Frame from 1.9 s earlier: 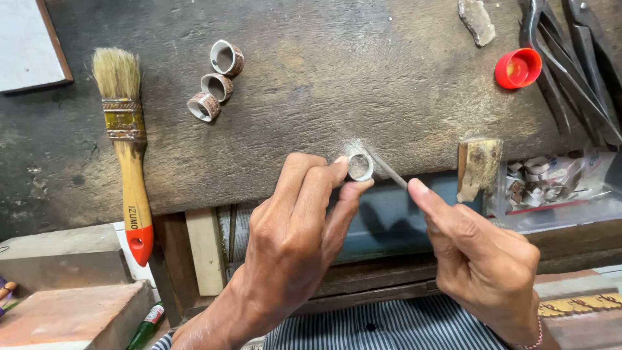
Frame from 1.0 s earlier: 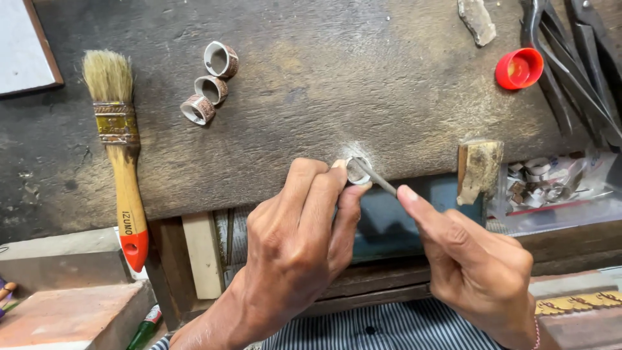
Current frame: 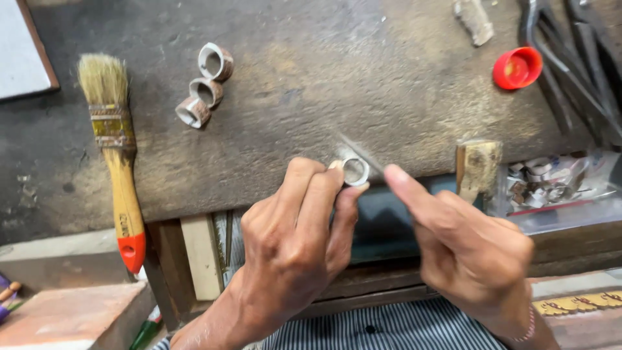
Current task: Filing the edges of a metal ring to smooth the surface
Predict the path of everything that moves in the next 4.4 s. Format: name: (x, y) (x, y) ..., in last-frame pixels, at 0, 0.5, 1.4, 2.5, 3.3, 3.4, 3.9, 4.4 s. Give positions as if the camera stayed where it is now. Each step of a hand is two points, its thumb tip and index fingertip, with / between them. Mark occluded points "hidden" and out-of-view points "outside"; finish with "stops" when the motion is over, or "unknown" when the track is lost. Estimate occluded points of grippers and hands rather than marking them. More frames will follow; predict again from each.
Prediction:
slim metal hand file: (366, 157) (351, 142) (348, 145) (371, 158) (348, 139) (374, 154) (383, 175) (380, 178)
left hand: (351, 181)/(344, 181) (349, 178)/(345, 177) (353, 180)/(345, 185) (355, 175)/(347, 176) (357, 176)/(345, 186) (355, 177)/(346, 184) (359, 176)/(345, 189) (354, 173)/(338, 195)
right hand: (424, 208)/(398, 178) (409, 192)/(382, 161) (401, 191)/(379, 161) (431, 204)/(401, 179) (405, 188)/(382, 157) (431, 204)/(403, 178) (438, 220)/(412, 192) (438, 223)/(411, 198)

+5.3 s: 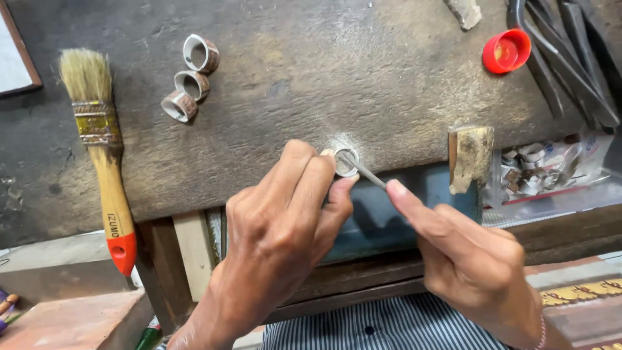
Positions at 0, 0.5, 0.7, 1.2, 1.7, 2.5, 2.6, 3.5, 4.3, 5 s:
silver metal ring: (346, 162) (346, 161) (343, 162) (386, 199) (390, 201) (384, 197) (387, 198) stops
slim metal hand file: (369, 174) (350, 150) (369, 137) (425, 191) (429, 172) (431, 181) (417, 179) (412, 179) (422, 171) (409, 169)
left hand: (344, 169)/(329, 187) (343, 166)/(330, 187) (346, 176)/(331, 170) (372, 215)/(387, 180) (398, 230)/(397, 183) (392, 222)/(391, 173) (392, 224)/(392, 174) (372, 201)/(394, 182) (384, 219)/(375, 177) (393, 229)/(389, 194)
right hand: (423, 217)/(398, 191) (405, 200)/(378, 167) (409, 184)/(395, 145) (405, 208)/(408, 201) (419, 208)/(412, 203) (420, 201)/(407, 193) (412, 204)/(404, 196) (409, 205)/(407, 193) (422, 198)/(417, 179) (405, 200)/(410, 183)

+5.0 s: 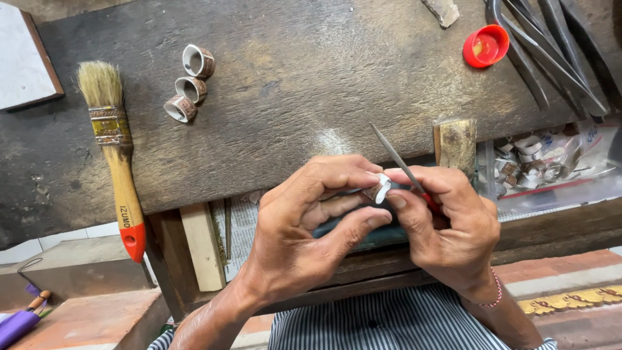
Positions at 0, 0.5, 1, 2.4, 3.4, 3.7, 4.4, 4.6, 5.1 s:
silver metal ring: (378, 189) (378, 194) (368, 197) (360, 193) (341, 162) (336, 157) (343, 181) (342, 178) (338, 160)
slim metal hand file: (400, 163) (390, 170) (398, 163) (388, 170) (396, 152) (380, 147) (381, 148) (370, 143) (370, 149)
left hand: (377, 217)/(372, 184) (376, 208)/(367, 173) (376, 211)/(363, 171) (357, 199)/(360, 171) (339, 173)/(333, 152) (352, 190)/(325, 136) (344, 209)/(338, 164) (344, 195)/(331, 166) (345, 178)/(325, 143)
right hand: (397, 193)/(402, 176) (398, 192)/(395, 176) (403, 193)/(400, 171) (400, 195)/(395, 175) (412, 195)/(408, 158) (402, 189)/(401, 153) (404, 191)/(405, 155) (402, 193)/(395, 157) (409, 196)/(395, 164)

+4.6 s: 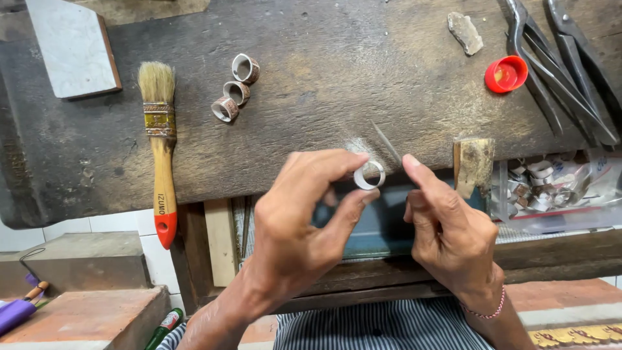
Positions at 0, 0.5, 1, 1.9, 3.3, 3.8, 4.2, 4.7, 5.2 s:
silver metal ring: (369, 175) (365, 160) (367, 159) stops
slim metal hand file: (392, 150) (390, 155) (380, 168) (386, 150) (367, 131) (370, 131) (358, 131) (365, 132) (377, 135)
left hand: (369, 191)/(361, 163) (370, 177)/(355, 144) (373, 173)/(357, 155) (372, 168)/(357, 160) stops
right hand: (419, 198)/(415, 164) (425, 202)/(414, 170) (411, 212)/(401, 184) (428, 198)/(411, 165) (407, 181)/(394, 152) (413, 182)/(396, 152) (402, 176)/(385, 148) (404, 180)/(392, 149) (420, 184)/(405, 154)

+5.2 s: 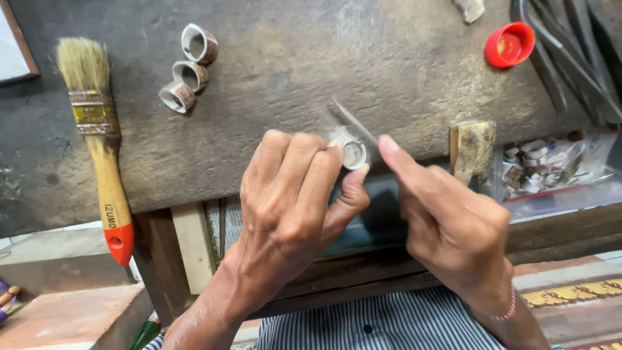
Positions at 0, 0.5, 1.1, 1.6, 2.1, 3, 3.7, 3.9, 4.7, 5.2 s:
slim metal hand file: (360, 124) (368, 132) (364, 162) (369, 165) (363, 155) (367, 167) (350, 138) (356, 134) (336, 123) (343, 124)
left hand: (352, 163)/(337, 160) (351, 164)/(335, 163) (347, 164)/(332, 165) (350, 165)/(333, 171) (354, 166)/(335, 158) (351, 172)/(335, 160) (344, 169)/(329, 183) (346, 170)/(331, 174) (347, 168)/(329, 185) (350, 165)/(334, 166)
right hand: (409, 181)/(391, 147) (413, 185)/(397, 152) (416, 209)/(392, 182) (414, 209)/(397, 182) (408, 200)/(389, 171) (414, 213)/(394, 184) (398, 188)/(374, 157) (407, 186)/(388, 157) (392, 172)/(371, 143) (397, 176)/(377, 144)

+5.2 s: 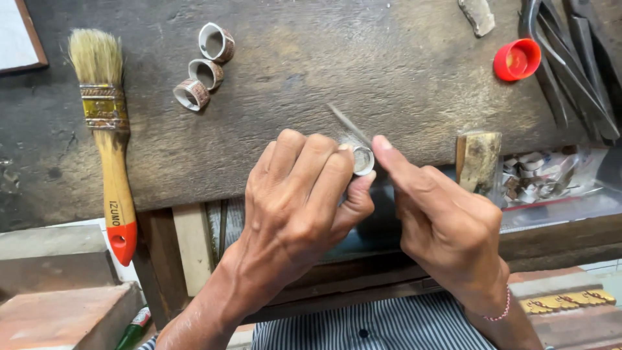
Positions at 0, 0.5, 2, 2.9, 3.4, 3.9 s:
left hand: (364, 167)/(346, 167) (357, 170)/(342, 174) (364, 170)/(345, 164) (364, 174)/(344, 172) (365, 172)/(348, 170) (362, 167)/(342, 180)
right hand: (403, 180)/(385, 148) (403, 178)/(382, 151) (395, 184)/(382, 150) (396, 194)/(386, 152) (403, 177)/(386, 145) (399, 187)/(387, 151)

